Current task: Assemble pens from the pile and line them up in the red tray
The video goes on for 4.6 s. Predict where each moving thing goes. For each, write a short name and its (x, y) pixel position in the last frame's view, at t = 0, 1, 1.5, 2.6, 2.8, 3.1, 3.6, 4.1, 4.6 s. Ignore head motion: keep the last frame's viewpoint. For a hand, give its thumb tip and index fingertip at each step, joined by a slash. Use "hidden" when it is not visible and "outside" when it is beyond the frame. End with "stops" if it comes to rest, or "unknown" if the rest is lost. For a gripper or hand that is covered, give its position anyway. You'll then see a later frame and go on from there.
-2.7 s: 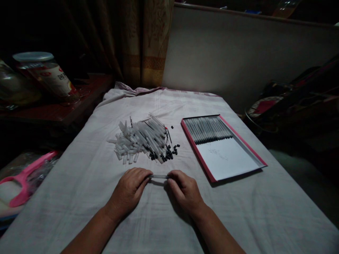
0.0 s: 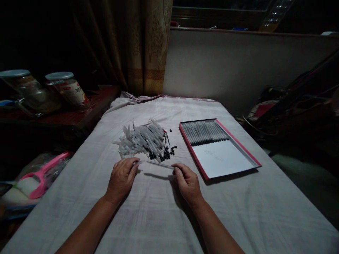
translucent pen: (162, 165) (156, 175) (158, 175) (210, 128) hidden hidden hidden hidden hidden
translucent pen barrel: hidden hidden hidden hidden hidden (157, 125) (155, 125) (149, 161) (144, 161)
left hand: (138, 165)/(139, 161) (145, 177)/(149, 174) (146, 175)/(150, 171) (143, 167)/(146, 164) (143, 167)/(146, 165) (142, 167)/(147, 165) (142, 167)/(147, 165) (141, 169)/(142, 158) (139, 167)/(143, 163)
right hand: (176, 169)/(171, 167) (166, 178)/(162, 179) (169, 175)/(165, 177) (211, 130)/(211, 131) (205, 127)/(204, 126) (170, 126)/(169, 127) (161, 127)/(163, 127) (161, 152)/(159, 153) (166, 142)/(168, 143)

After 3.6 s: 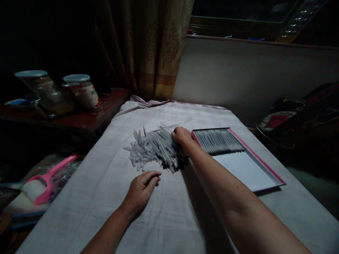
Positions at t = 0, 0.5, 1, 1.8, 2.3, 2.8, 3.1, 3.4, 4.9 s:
translucent pen barrel: (167, 131) (167, 172) (161, 171) (155, 171) (155, 172) (156, 172) (158, 172) (159, 173) (170, 180)
thin ink refill: hidden (180, 148) (179, 146) (186, 170) (183, 170) hidden hidden hidden hidden
small black end plug: hidden hidden hidden hidden hidden hidden hidden (188, 159) (181, 180)
left hand: (157, 178)/(161, 175) (157, 180)/(158, 167) (154, 178)/(157, 173) (149, 174)/(154, 169) (149, 175)/(154, 170) (151, 176)/(155, 170) (152, 176)/(157, 171) (153, 177)/(158, 171) (158, 183)/(164, 176)
right hand: (173, 133)/(174, 133) (179, 163)/(175, 163) (179, 150)/(181, 150) (206, 161)/(195, 163) (203, 163)/(193, 164) (185, 172)/(176, 162) (192, 158)/(188, 153) (189, 158)/(186, 157) (182, 182)/(177, 182)

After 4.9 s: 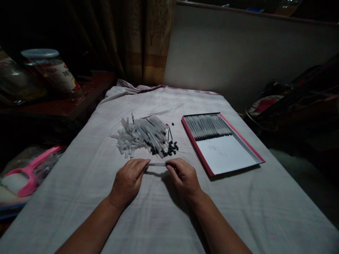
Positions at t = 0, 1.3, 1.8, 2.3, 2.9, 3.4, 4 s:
translucent pen barrel: (156, 164) (156, 166) (157, 165) (158, 166) (159, 167) (167, 172) (178, 166)
clear pen cap: hidden hidden hidden hidden hidden (135, 152) (149, 162)
left hand: (145, 168)/(151, 161) (145, 169)/(150, 163) (144, 169)/(151, 163) (146, 169)/(151, 164) (147, 170)/(153, 164) (138, 157)/(140, 151) (146, 165)/(147, 162)
right hand: (168, 166)/(164, 166) (168, 169)/(166, 168) (169, 169)/(167, 166) (168, 168)/(167, 172) (170, 168)/(169, 176) (181, 170)/(177, 172) (194, 168)/(189, 165)

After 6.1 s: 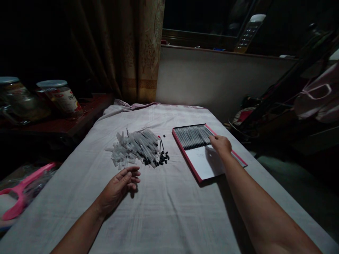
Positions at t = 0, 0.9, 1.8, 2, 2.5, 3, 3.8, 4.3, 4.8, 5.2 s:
translucent pen barrel: (209, 135) (203, 130) hidden hidden hidden hidden hidden hidden hidden hidden
translucent pen barrel: hidden hidden (157, 132) (156, 135) (146, 165) (137, 169) (136, 170) (137, 170) (139, 172) (146, 176)
thin ink refill: (162, 144) (162, 144) (162, 144) (162, 144) (162, 144) (160, 149) (152, 166) hidden hidden hidden
small black end plug: hidden hidden hidden hidden hidden hidden hidden hidden (171, 155) (159, 175)
left hand: (134, 173)/(138, 169) (132, 170)/(136, 168) (133, 172)/(137, 170) (131, 171)/(135, 166) (136, 177)/(139, 172) (132, 175)/(136, 169) (130, 175)/(135, 171) (130, 176)/(135, 170) (132, 176)/(139, 170) (137, 180)/(143, 173)
right hand: (211, 137)/(210, 138) (202, 132)/(201, 133) (164, 135)/(164, 135) (164, 140)/(163, 140) (157, 150)/(156, 152) unknown

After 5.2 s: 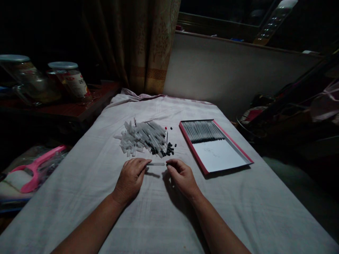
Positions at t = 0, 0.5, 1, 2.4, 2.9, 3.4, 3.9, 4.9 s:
translucent pen barrel: (155, 164) (156, 165) (157, 167) (158, 168) (158, 169) (159, 169) (160, 169) (162, 163)
left hand: (145, 167)/(151, 161) (146, 169)/(153, 164) (149, 170)/(154, 165) (149, 170)/(154, 166) (149, 171)/(154, 167) (150, 172)/(155, 167) (151, 172)/(157, 167) (146, 165)/(146, 160)
right hand: (168, 166)/(165, 164) (167, 167)/(163, 166) (168, 169)/(165, 170) (169, 171)/(167, 168) (169, 170)/(167, 173) (170, 169)/(168, 174) (165, 172)/(162, 167) (178, 166)/(172, 165)

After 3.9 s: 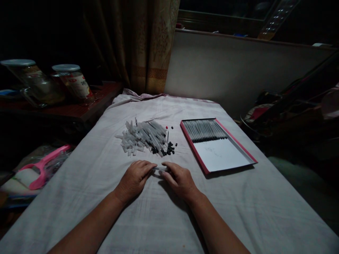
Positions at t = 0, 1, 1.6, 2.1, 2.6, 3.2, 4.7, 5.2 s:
translucent pen barrel: (160, 168) (162, 163) (160, 169) (160, 170) (220, 125) (216, 127) hidden hidden
translucent pen barrel: hidden hidden hidden hidden hidden hidden (159, 145) (155, 173)
left hand: (151, 171)/(157, 166) (146, 164)/(146, 160) (151, 171)/(153, 168) (151, 171)/(154, 168) (148, 161)/(151, 152) (147, 160)/(150, 153) (145, 159)/(149, 150) (151, 166)/(152, 165)
right hand: (165, 172)/(162, 166) (177, 165)/(172, 164) (170, 171)/(165, 172) (170, 171)/(165, 173) (222, 129)/(223, 129) (216, 129)/(215, 130) (169, 140)/(166, 142) (169, 140)/(166, 141)

